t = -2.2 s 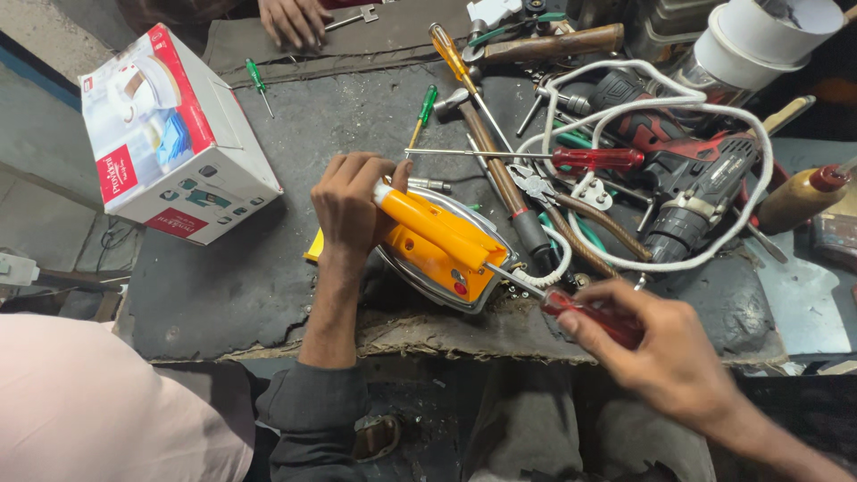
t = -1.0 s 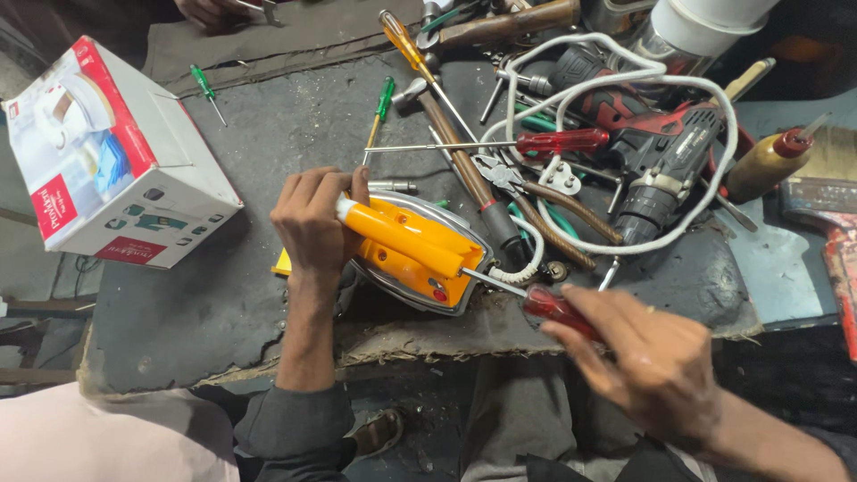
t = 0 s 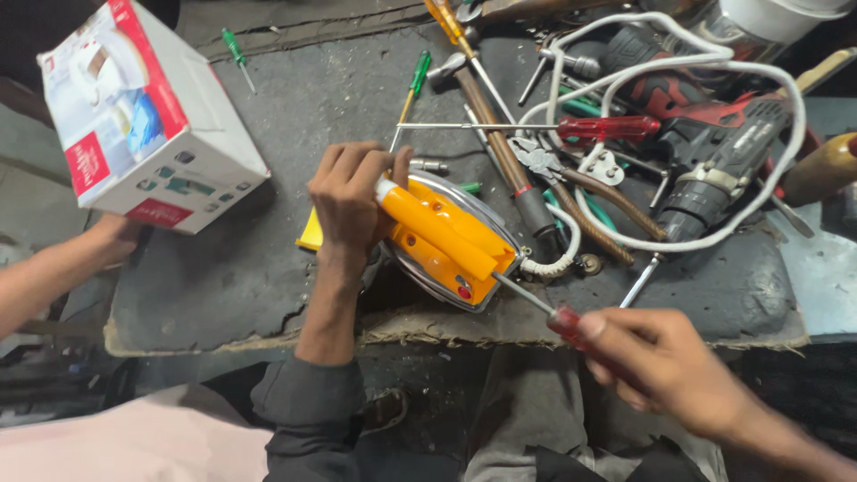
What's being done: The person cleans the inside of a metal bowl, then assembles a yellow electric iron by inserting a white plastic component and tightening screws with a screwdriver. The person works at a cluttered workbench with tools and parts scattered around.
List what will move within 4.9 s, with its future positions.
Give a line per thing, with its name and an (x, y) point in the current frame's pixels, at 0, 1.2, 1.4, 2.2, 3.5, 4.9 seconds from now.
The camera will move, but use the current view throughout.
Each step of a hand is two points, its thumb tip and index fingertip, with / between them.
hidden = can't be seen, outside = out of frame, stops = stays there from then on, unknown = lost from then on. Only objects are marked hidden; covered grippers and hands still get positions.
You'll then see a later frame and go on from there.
right hand: (580, 345)/(580, 332) (570, 359)/(591, 322) (580, 346)/(587, 313) (583, 343)/(594, 306) (584, 352)/(595, 309) (577, 351)/(573, 302)

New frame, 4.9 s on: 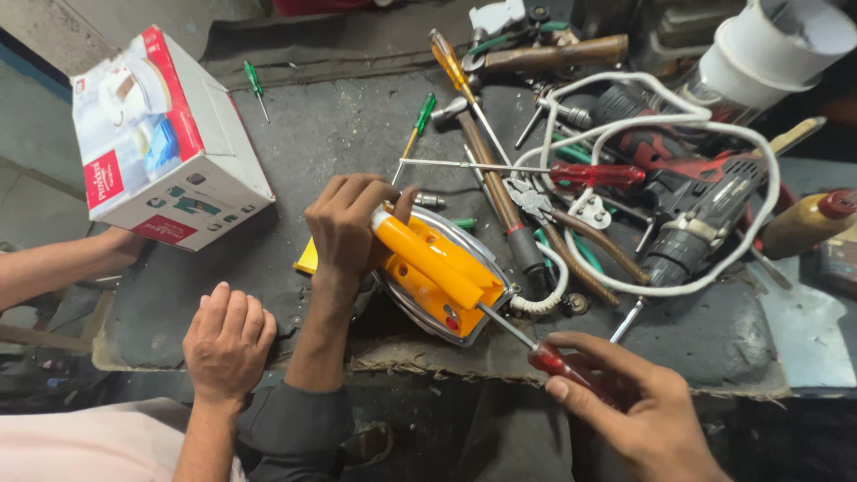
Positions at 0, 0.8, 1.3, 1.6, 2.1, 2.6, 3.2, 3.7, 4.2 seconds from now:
yellow electric iron: (435, 270) (426, 278) (420, 278) (423, 280) (422, 269) stops
shorter red-handled screwdriver: (545, 357) (536, 372) (563, 252) (466, 213) (461, 201) (466, 197) (461, 190) (457, 189) (451, 195)
left hand: (411, 191)/(392, 196) (409, 199)/(393, 186) (355, 242)/(339, 187) (345, 241)/(339, 197) (320, 140)/(329, 121) (329, 128)/(383, 133) (302, 152)/(357, 161) (309, 164)/(364, 178) (298, 128)/(343, 151)
right hand: (563, 387)/(560, 338) (548, 404)/(547, 352) (573, 285)/(578, 236) (475, 224)/(468, 197) (473, 222)/(462, 201) (471, 221)/(463, 195) (464, 224)/(460, 198) (463, 225)/(460, 199) (462, 228)/(455, 204)

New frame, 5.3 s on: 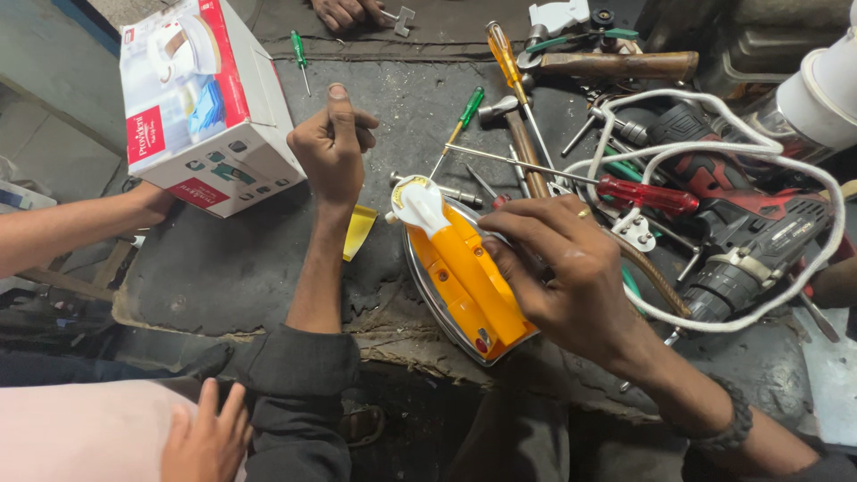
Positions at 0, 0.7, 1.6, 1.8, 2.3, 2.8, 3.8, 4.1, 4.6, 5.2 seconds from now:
yellow cover plate with label: (358, 232) (353, 230) (442, 159) (508, 180) (465, 261) (466, 263) (450, 266) (451, 274) (449, 274) (477, 243)
left hand: (337, 89)/(373, 122) (336, 84)/(364, 106) (350, 88)/(374, 107) (374, 96)/(393, 117) (405, 118)/(418, 133) (414, 126)/(425, 139) (430, 141)/(435, 153) (430, 141)/(436, 153) (433, 141)/(437, 153) (421, 126)/(431, 140)
right hand: (494, 249)/(489, 222) (365, 279)/(335, 248) (448, 188)/(451, 159) (519, 174)/(528, 152) (483, 249)/(485, 238) (477, 277)/(468, 247) (477, 272)/(458, 239) (479, 265)/(465, 229) (479, 273)/(467, 228) (499, 238)/(486, 217)

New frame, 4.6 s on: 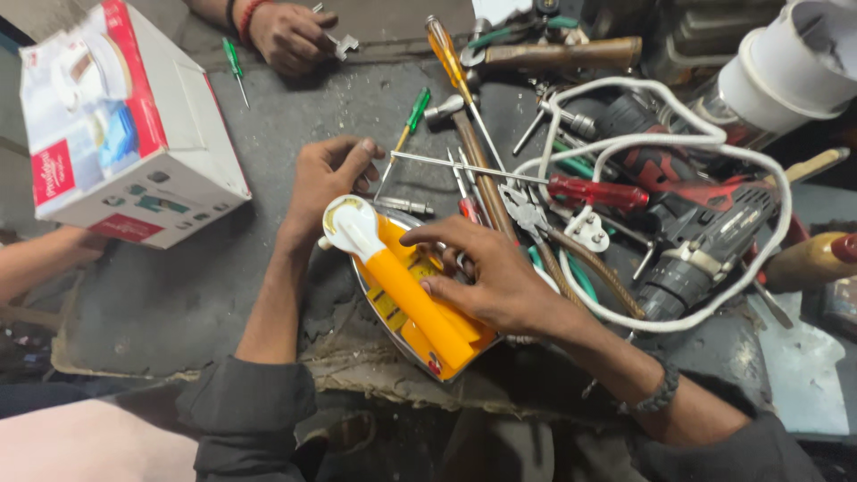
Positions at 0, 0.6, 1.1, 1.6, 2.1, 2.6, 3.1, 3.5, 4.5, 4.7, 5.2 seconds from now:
yellow cover plate with label: (400, 285) (427, 249) (466, 201) (440, 207) (477, 206) stops
small brass terminal piece: hidden hidden hidden hidden hidden hidden hidden hidden (503, 298) (506, 295) (530, 385)
left hand: (371, 143)/(380, 154) (355, 128)/(370, 141) (333, 121)/(360, 134) (346, 178)/(376, 200) (354, 147)/(363, 203) (331, 133)/(349, 199) (344, 147)/(354, 201) (363, 185)/(374, 206) (315, 159)/(325, 162) (366, 324)/(362, 314) (534, 386)/(518, 360)
right hand: (426, 285)/(410, 238) (443, 245)/(431, 223) (471, 208)/(484, 182) (456, 223)/(463, 204) (436, 280)/(438, 250) (402, 359)/(402, 294) (401, 348)/(404, 282) (526, 351)/(518, 319) (514, 301)/(507, 287) (523, 298)/(511, 288) (548, 384)/(530, 366)

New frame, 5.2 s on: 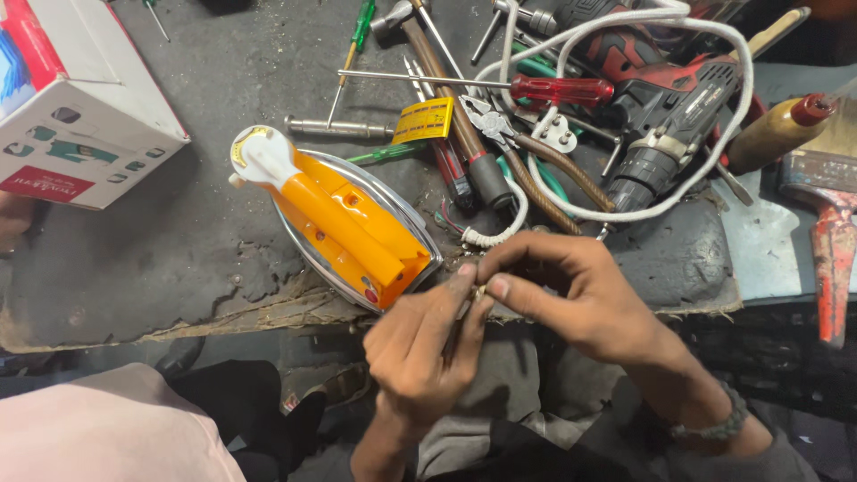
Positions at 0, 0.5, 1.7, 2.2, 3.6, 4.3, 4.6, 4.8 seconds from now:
small brass terminal piece: (479, 289) (434, 301) (429, 285) (422, 288) hidden hidden hidden hidden
left hand: (483, 289)/(462, 263) (435, 305)/(422, 291) (434, 297)/(417, 273) (416, 301)/(398, 284) (409, 298)/(352, 278) (395, 281)/(340, 249) (393, 280)/(336, 246) (397, 274)/(342, 236)
right hand: (499, 286)/(481, 272) (489, 265)/(476, 241) (455, 287)/(450, 268) (461, 290)/(451, 270) (418, 275)/(412, 254) (419, 266)/(415, 251) (420, 249)/(428, 237) (421, 251)/(423, 234)

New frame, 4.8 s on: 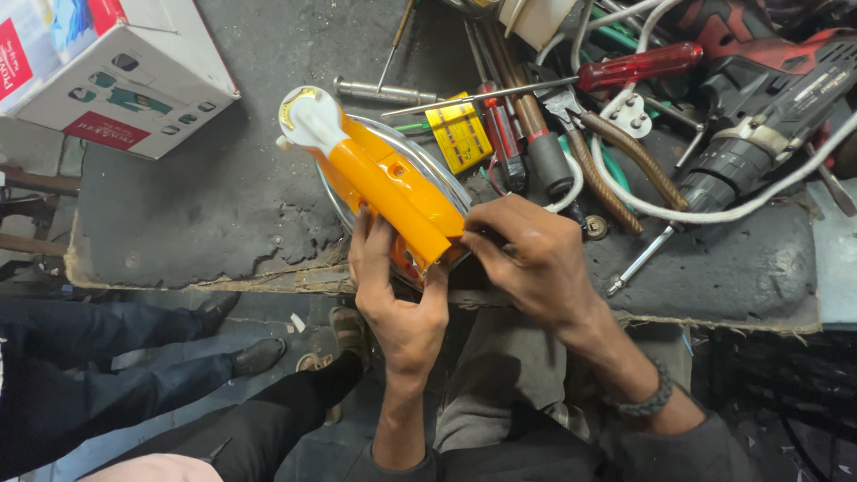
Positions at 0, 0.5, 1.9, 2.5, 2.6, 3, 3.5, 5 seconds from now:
yellow electric iron: (382, 186) (384, 187) (395, 178) (393, 187) (394, 188) (391, 185) (402, 192) (393, 193)
shorter red-handled screwdriver: (497, 118) (497, 118) (653, 224) (536, 322) (536, 322) (534, 317) (526, 323) (535, 326)
left hand: (439, 257)/(388, 213) (441, 251)/(390, 210) (449, 237)/(402, 198) (448, 247)/(401, 210) (448, 248)/(402, 210) (446, 247)/(397, 208) (451, 266)/(398, 228) (516, 301)/(519, 282)
right hand: (467, 236)/(471, 218) (514, 189)/(500, 140) (551, 276)/(577, 226) (538, 357)/(560, 314) (535, 355)/(558, 312) (535, 346)/(556, 306) (519, 350)/(536, 317) (538, 356)/(570, 323)

